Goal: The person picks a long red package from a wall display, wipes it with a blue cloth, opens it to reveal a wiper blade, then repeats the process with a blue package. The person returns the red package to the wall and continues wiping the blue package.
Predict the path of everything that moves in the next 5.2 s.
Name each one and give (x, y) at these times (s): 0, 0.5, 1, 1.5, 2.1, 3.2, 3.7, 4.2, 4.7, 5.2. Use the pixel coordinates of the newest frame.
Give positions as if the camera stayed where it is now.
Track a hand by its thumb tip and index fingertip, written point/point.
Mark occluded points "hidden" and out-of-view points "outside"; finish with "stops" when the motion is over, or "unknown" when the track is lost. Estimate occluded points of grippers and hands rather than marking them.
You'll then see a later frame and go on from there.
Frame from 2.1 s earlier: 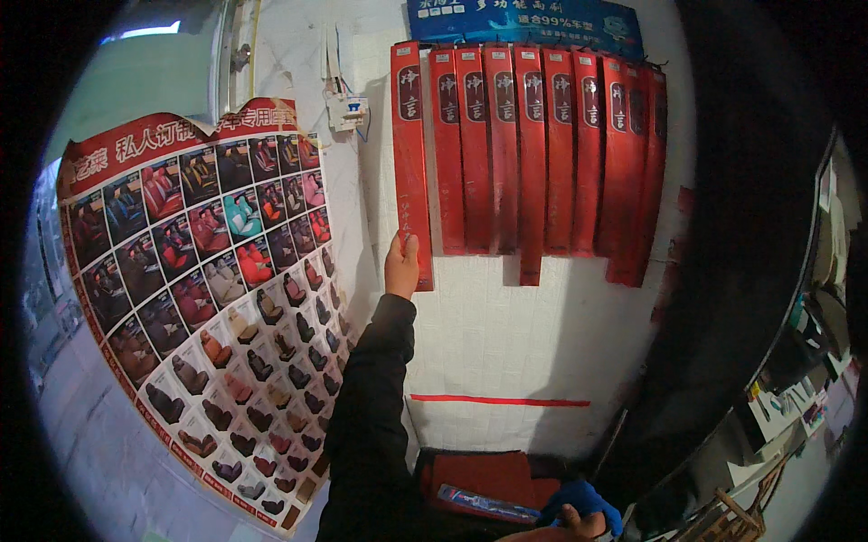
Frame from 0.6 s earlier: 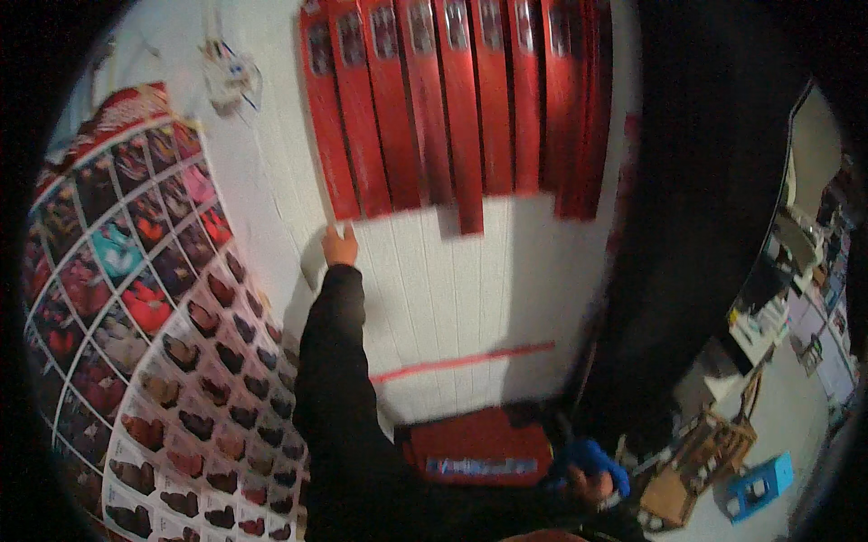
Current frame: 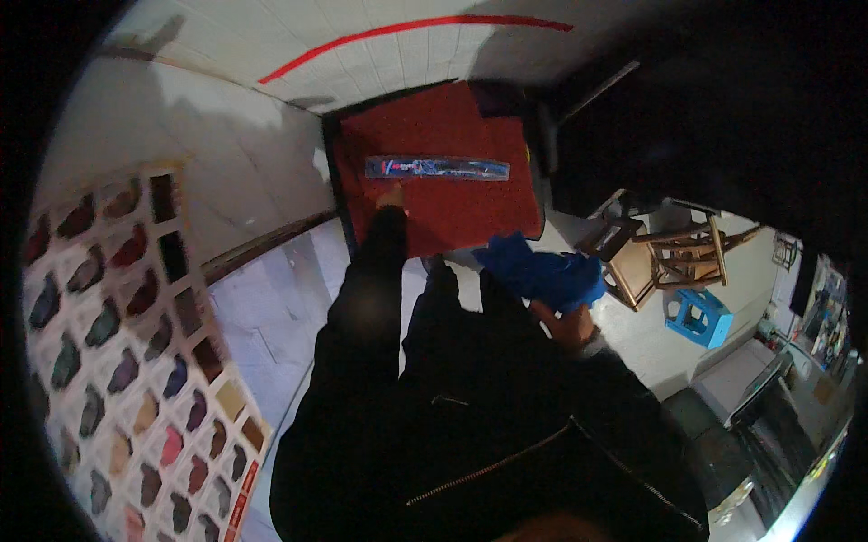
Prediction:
blue cloth: (545, 274) (519, 289) (536, 265) (533, 241) (501, 498) outside outside outside outside outside
blue and clear plastic wiper package: (437, 168) (439, 168) (430, 165) (465, 257) outside outside outside outside outside outside
left hand: (402, 192)/(393, 186) (432, 162)/(417, 154) (427, 165)/(401, 160) (498, 264)/(435, 244) (479, 483)/(409, 519) (504, 527)/outside (508, 519)/(503, 535) (516, 524)/outside (520, 519)/(507, 537) (516, 534)/outside
right hand: (535, 300)/(539, 282) (523, 317)/(536, 300) (541, 300)/(557, 275) (546, 299)/(526, 252) (505, 507)/(483, 493) outside outside outside outside outside

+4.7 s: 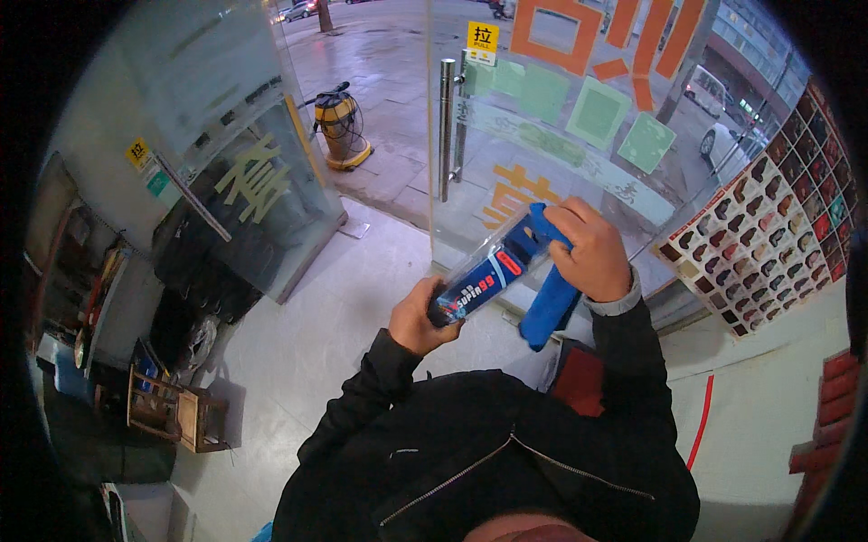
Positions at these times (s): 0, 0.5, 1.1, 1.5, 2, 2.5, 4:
blue cloth: (552, 278) (538, 244) (483, 284) (501, 294) (490, 278) (483, 288) (459, 199)
blue and clear plastic wiper package: (477, 282) (426, 248) (438, 255) (416, 248) (462, 243) (465, 252) (441, 230)
left hand: (456, 319)/(438, 277) (433, 291)/(398, 251) (435, 294)/(404, 255) (435, 281)/(398, 251) (470, 285)/(436, 245) (462, 284)/(444, 253) (422, 230)/(416, 197)
right hand: (565, 239)/(553, 215) (566, 222)/(559, 187) (472, 245)/(454, 216) (508, 251)/(492, 227) (479, 217)/(469, 186) (481, 219)/(473, 200) (465, 226)/(452, 199)

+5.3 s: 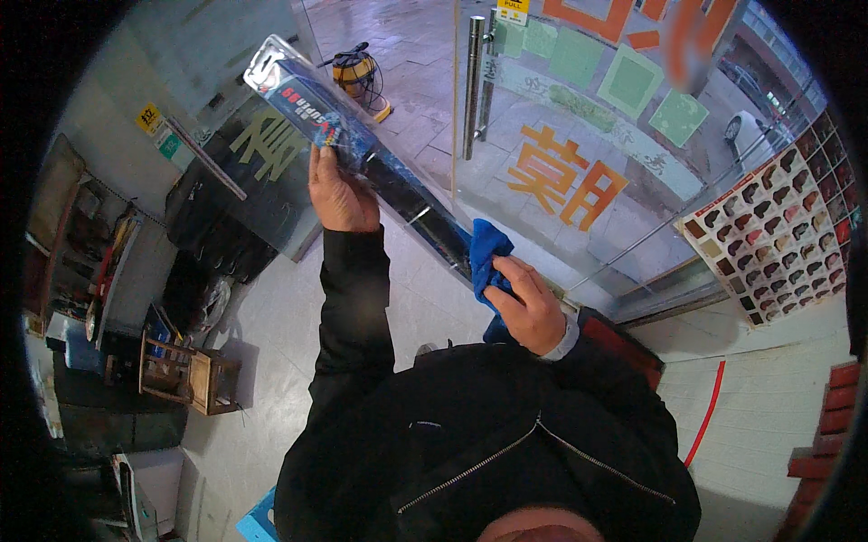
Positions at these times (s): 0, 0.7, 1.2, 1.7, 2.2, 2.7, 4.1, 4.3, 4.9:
blue cloth: (490, 264) (496, 301) (506, 249) (519, 297) (528, 294) (513, 301) (518, 279) (507, 292) (512, 290)
blue and clear plastic wiper package: (376, 165) (422, 173) (385, 168) (368, 184) (368, 181) (352, 208) (472, 217) (486, 231) (477, 243)
black wiper blade: (389, 180) (435, 195) (403, 182) (379, 188) (381, 190) hidden hidden hidden hidden
left hand: (324, 146)/(331, 125) (403, 164)/(405, 146) (352, 154)/(350, 136) (298, 167)/(307, 149) (291, 168)/(311, 149) (330, 186)/(342, 147) (489, 261)/(471, 183) (497, 277)/(485, 196) (468, 258)/(477, 198)
right hand: (497, 301)/(490, 287) (481, 262)/(470, 248) (481, 282)/(467, 268) (534, 280)/(524, 259) (543, 270)/(536, 242) (497, 328)/(498, 259) (503, 283)/(522, 224) (495, 274)/(515, 218) (517, 245)/(515, 239)

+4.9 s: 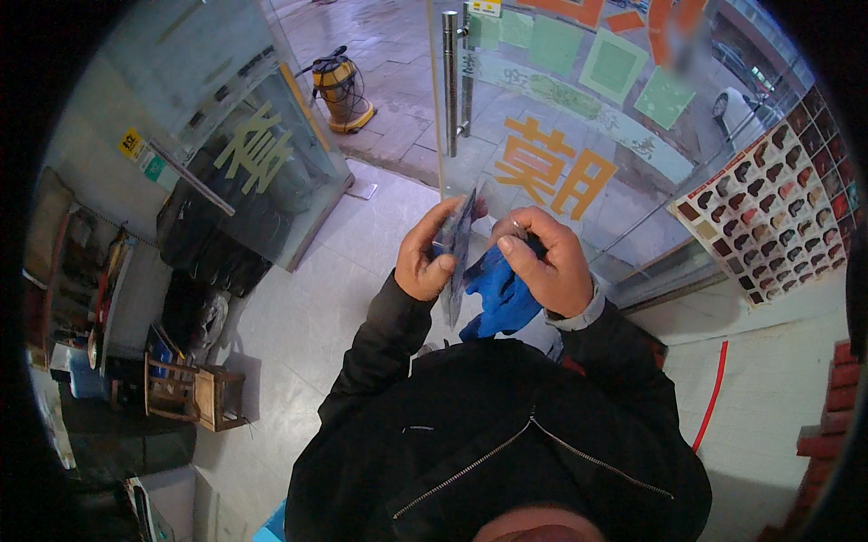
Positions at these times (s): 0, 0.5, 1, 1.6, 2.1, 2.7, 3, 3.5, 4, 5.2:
blue cloth: (503, 293) (509, 291) (519, 286) (521, 280) (519, 282) (515, 279) (516, 283) (520, 275) (520, 276) (519, 283)
blue and clear plastic wiper package: (464, 247) (467, 251) (455, 245) (460, 233) (463, 233) (476, 232) (481, 244) (492, 250) (493, 256) (472, 240)
left hand: (455, 263)/(461, 199) (427, 243)/(454, 184) (387, 214)/(410, 168) (414, 210)/(399, 159) (417, 221)/(410, 169) (466, 215)/(441, 181) (471, 216)/(466, 194) (474, 215)/(475, 202) (486, 223)/(481, 204) (449, 201)/(440, 191)
right hand: (505, 246)/(503, 240) (526, 238)/(521, 235) (547, 230)/(542, 231) (543, 235)/(542, 232) (534, 244)/(532, 239) (528, 241)/(527, 234) (515, 238)/(525, 214) (508, 246)/(508, 198) (505, 247)/(507, 216) (527, 235)/(532, 225)

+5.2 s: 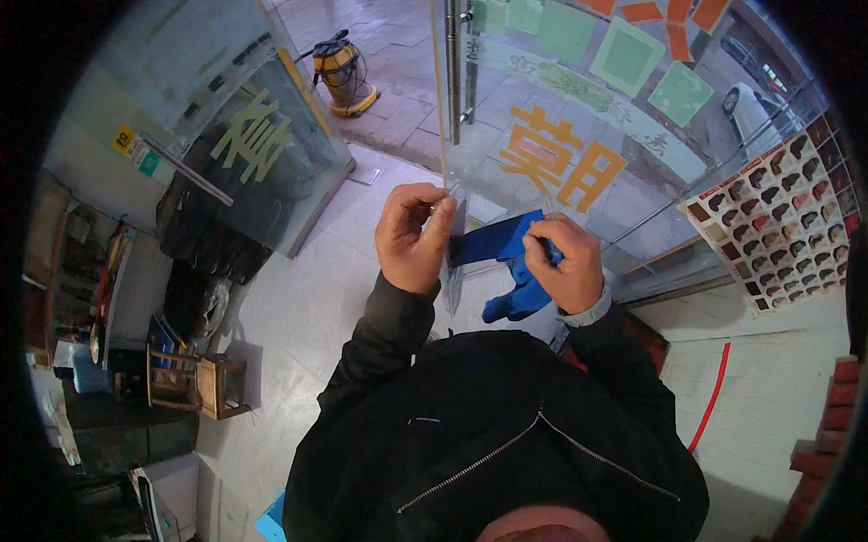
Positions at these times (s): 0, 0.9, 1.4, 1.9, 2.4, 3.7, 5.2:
blue cloth: (519, 291) (531, 294) (538, 296) (553, 296) (547, 303) (530, 306) (574, 299)
blue and clear plastic wiper package: (471, 245) (498, 234) (492, 229) (425, 210) (486, 228) (531, 242) (531, 220)
black wiper blade: (456, 251) (480, 222) (472, 219) hidden hidden hidden hidden
left hand: (446, 204)/(437, 193) (490, 238)/(486, 224) (481, 224)/(479, 209) (391, 199)/(405, 187) (418, 199)/(438, 188) (462, 238)/(459, 225) (416, 195)/(420, 183)
right hand: (530, 240)/(536, 230) (557, 251)/(574, 241) (528, 272)/(585, 189) (548, 272)/(581, 222) (557, 277)/(567, 232) (552, 274)/(565, 217) (621, 279)/(617, 226)

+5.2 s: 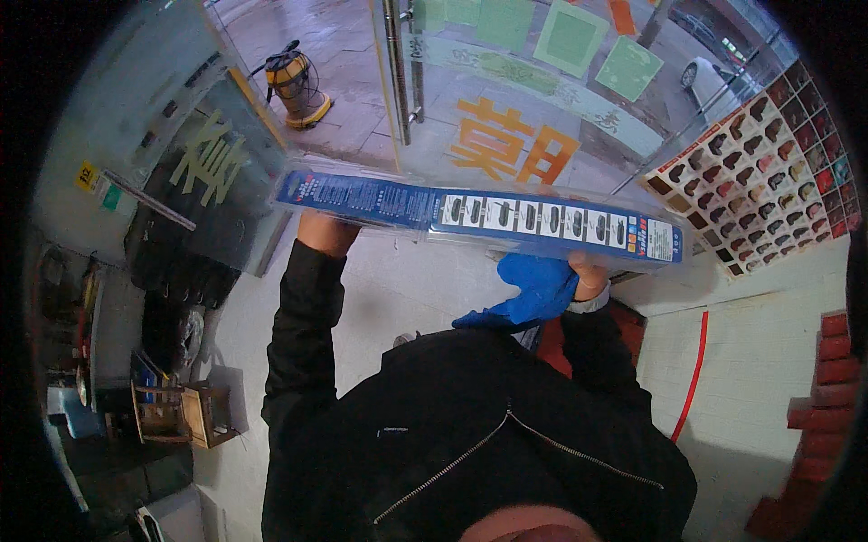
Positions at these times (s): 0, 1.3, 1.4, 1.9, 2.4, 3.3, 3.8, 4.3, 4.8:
blue cloth: (529, 289) (541, 276) (545, 274) (554, 270) (550, 268) (557, 276) (555, 274) (569, 272) (574, 284)
blue and clear plastic wiper package: (477, 214) (466, 203) (473, 202) (477, 202) (478, 199) (476, 204) (495, 195) (490, 206) (495, 214)
black wiper blade: hidden (426, 222) (431, 219) (412, 215) (382, 204) (390, 214) (371, 215) (370, 217) (378, 224)
left hand: (362, 202)/(365, 190) (329, 215)/(323, 199) (314, 212)/(307, 202) (267, 208)/(274, 213) (247, 188)/(276, 193) (239, 203)/(262, 210) (271, 234)/(274, 203) (272, 238)/(272, 209) (267, 240)/(267, 212)
right hand: (575, 264)/(567, 210) (595, 222)/(574, 200) (604, 221)/(580, 200) (615, 217)/(580, 204) (614, 207)/(579, 187) (622, 223)/(587, 199) (626, 211)/(583, 196) (647, 220)/(612, 189) (667, 234)/(635, 195)

